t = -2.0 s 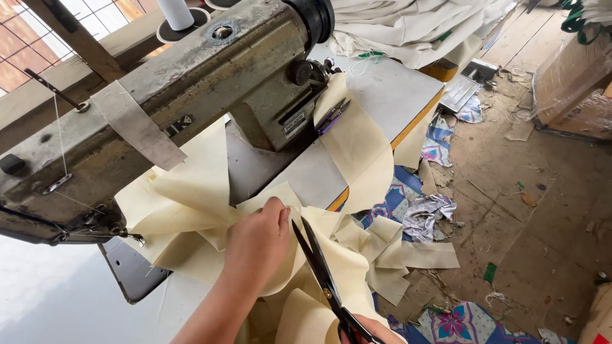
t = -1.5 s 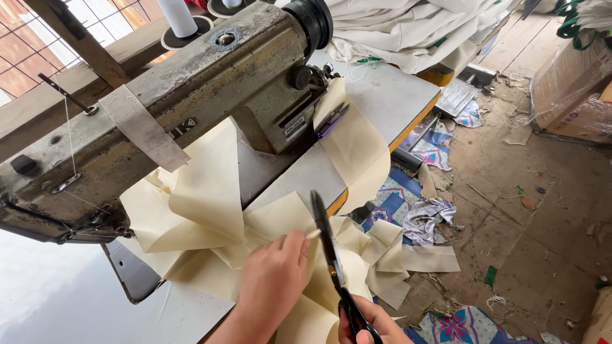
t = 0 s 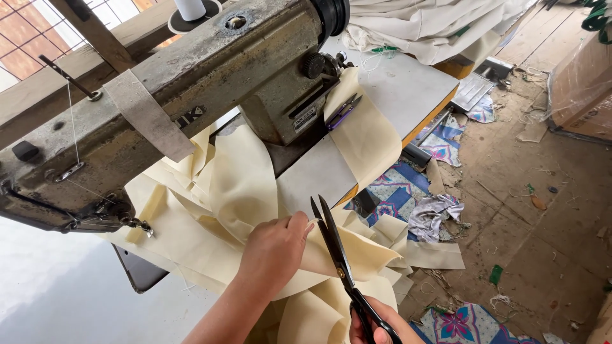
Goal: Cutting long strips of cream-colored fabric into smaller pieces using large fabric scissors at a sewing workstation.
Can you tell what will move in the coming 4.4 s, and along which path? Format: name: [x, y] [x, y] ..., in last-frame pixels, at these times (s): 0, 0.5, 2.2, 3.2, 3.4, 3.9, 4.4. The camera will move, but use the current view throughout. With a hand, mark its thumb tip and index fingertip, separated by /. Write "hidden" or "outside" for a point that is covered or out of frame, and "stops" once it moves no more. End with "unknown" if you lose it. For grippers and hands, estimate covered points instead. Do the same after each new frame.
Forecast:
large black fabric scissors: [343, 273] [389, 255] [338, 275] [314, 281] [308, 281] [314, 271] [325, 263]
chain of cream fabric strips: [234, 220] [250, 227] [266, 240] [264, 246] [264, 248] [253, 239] [246, 230]
left hand: [308, 224]/[294, 238] [371, 297]/[374, 299] [229, 180]/[242, 179] [274, 188]/[270, 223] [280, 201]/[289, 241] [282, 200]/[295, 225] [282, 183]/[286, 203]
right hand: [379, 327]/[352, 310] [379, 307]/[370, 292] [375, 327]/[339, 306] [328, 335]/[335, 338] [328, 328]/[334, 330] [327, 298]/[334, 306] [330, 302]/[335, 304]

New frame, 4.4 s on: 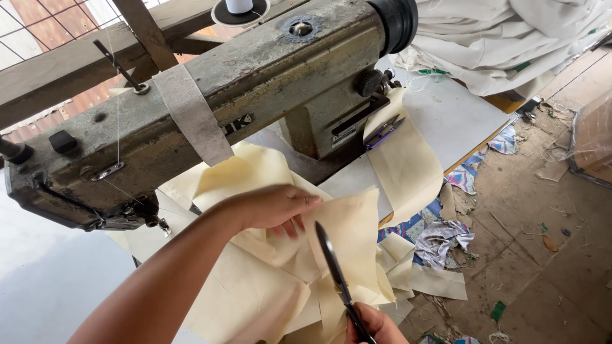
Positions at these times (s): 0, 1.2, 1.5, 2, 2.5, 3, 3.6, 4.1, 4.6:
large black fabric scissors: [342, 289] [363, 206] [425, 263] outside [317, 315] [379, 251] [316, 329] [390, 255] [330, 296]
chain of cream fabric strips: [273, 248] [256, 210] [251, 203] [233, 196] [213, 188] [216, 190] [305, 237] [399, 275] [475, 251]
pile of cream fabric pieces: [387, 282] [387, 282] [387, 282] [323, 313] [334, 295] [329, 289] [345, 296] [335, 296] [337, 295]
left hand: [317, 203]/[317, 224] [199, 230]/[200, 214] [184, 229]/[189, 215] [178, 234]/[188, 209] [176, 228]/[183, 203] [185, 239]/[202, 215] [259, 267]/[275, 242] [373, 269]/[414, 248] [448, 235]/[471, 227]
right hand: [347, 333]/[348, 334] [379, 246]/[368, 226] [414, 274]/[420, 274] outside/[366, 340] [354, 314]/[352, 312] [391, 271]/[392, 253] [353, 327]/[348, 317] [400, 293]/[403, 286] [355, 329]/[355, 317]

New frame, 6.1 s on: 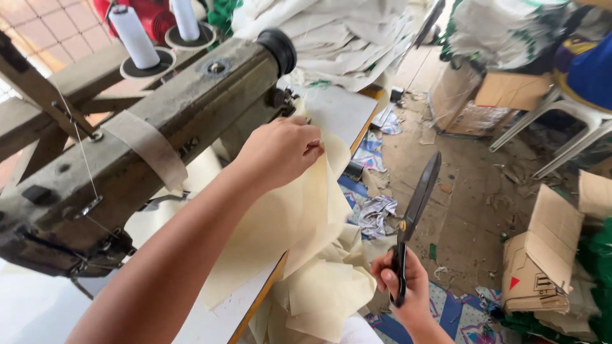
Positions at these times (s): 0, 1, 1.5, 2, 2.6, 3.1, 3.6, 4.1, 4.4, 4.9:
large black fabric scissors: [405, 227] [484, 136] [453, 147] [466, 161] [434, 134] [395, 196] [358, 254] [352, 249] [346, 250] [346, 251]
chain of cream fabric strips: [282, 215] [280, 190] [275, 234] [290, 277] [325, 235] [321, 227] [315, 243] [312, 247] stops
left hand: [317, 149]/[301, 158] [235, 238]/[229, 210] [281, 332]/[274, 292] [261, 262]/[259, 238] [288, 223]/[276, 235] [314, 199]/[323, 200] [314, 213]/[317, 199] [317, 218]/[307, 186] [317, 220]/[307, 185] [318, 219]/[302, 182]
right hand: [383, 271]/[383, 264] [454, 175]/[464, 170] [431, 191]/[438, 184] [473, 225]/[451, 204] [432, 170]/[430, 158] unknown

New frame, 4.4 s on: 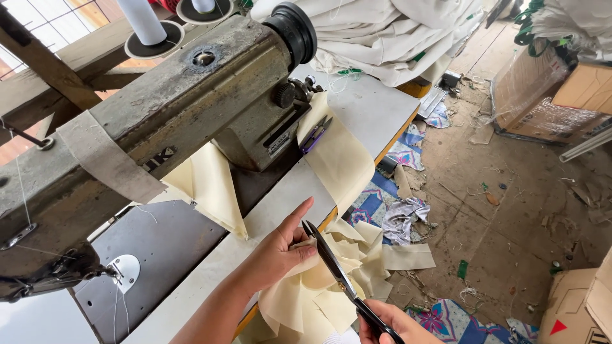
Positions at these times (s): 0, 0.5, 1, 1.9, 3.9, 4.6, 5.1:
large black fabric scissors: [344, 284] [344, 285] [377, 226] [324, 290] hidden [382, 334] [371, 292]
chain of cream fabric strips: [292, 287] [293, 289] [214, 197] [196, 204] [230, 269] [263, 245] [269, 250]
left hand: [313, 247]/[309, 200] [313, 247]/[304, 196] [325, 265]/[332, 226] [265, 225]/[261, 231] [317, 302]/[312, 308] [323, 298]/[335, 298] [358, 331]/[362, 333]
right hand: [379, 327]/[358, 330] [372, 328]/[355, 331] [349, 281]/[355, 268] [347, 320]/[340, 313] unknown

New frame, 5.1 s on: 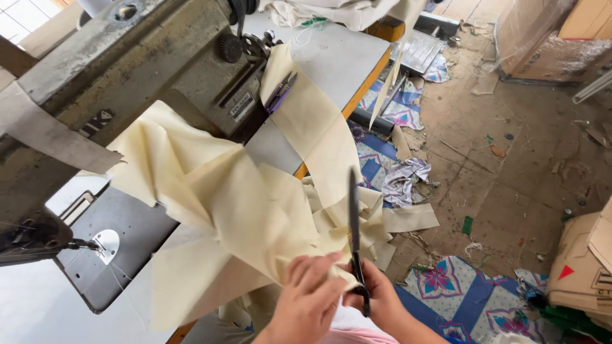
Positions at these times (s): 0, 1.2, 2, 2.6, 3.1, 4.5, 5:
large black fabric scissors: [355, 248] [362, 214] [375, 291] [335, 251] [312, 215] [332, 259] [312, 269]
chain of cream fabric strips: [229, 210] [249, 219] [223, 187] [216, 192] [219, 197] [203, 176] [199, 176]
left hand: [331, 282]/[336, 284] [258, 247]/[256, 245] [278, 187]/[276, 192] [277, 212]/[275, 225] [319, 283]/[321, 290] [243, 195]/[227, 214] [247, 195]/[240, 213]
right hand: [349, 303]/[344, 277] [360, 254]/[352, 261] [374, 282]/[373, 300] [370, 276]/[346, 287] [328, 269]/[312, 263] [337, 276]/[331, 273] [327, 305]/[336, 301]

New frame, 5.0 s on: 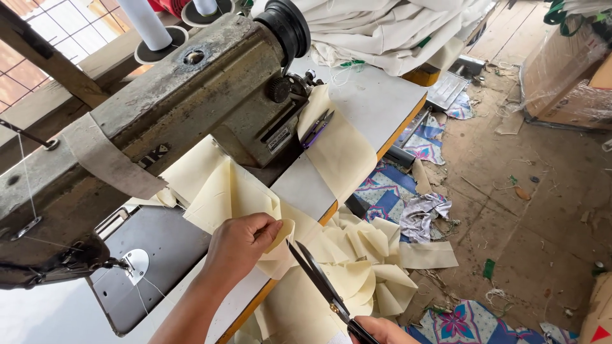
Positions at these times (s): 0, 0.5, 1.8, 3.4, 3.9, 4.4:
large black fabric scissors: [335, 304] [339, 299] [331, 300] [323, 296] [315, 295] [303, 294]
left hand: [279, 224]/[270, 241] [283, 232]/[269, 251] [288, 223]/[290, 229] [248, 247]/[248, 251] [253, 251]/[252, 256] [257, 257]/[256, 261]
right hand: outside/[357, 341] outside/[363, 343] [341, 335]/[344, 334] [344, 336]/[335, 330] unknown

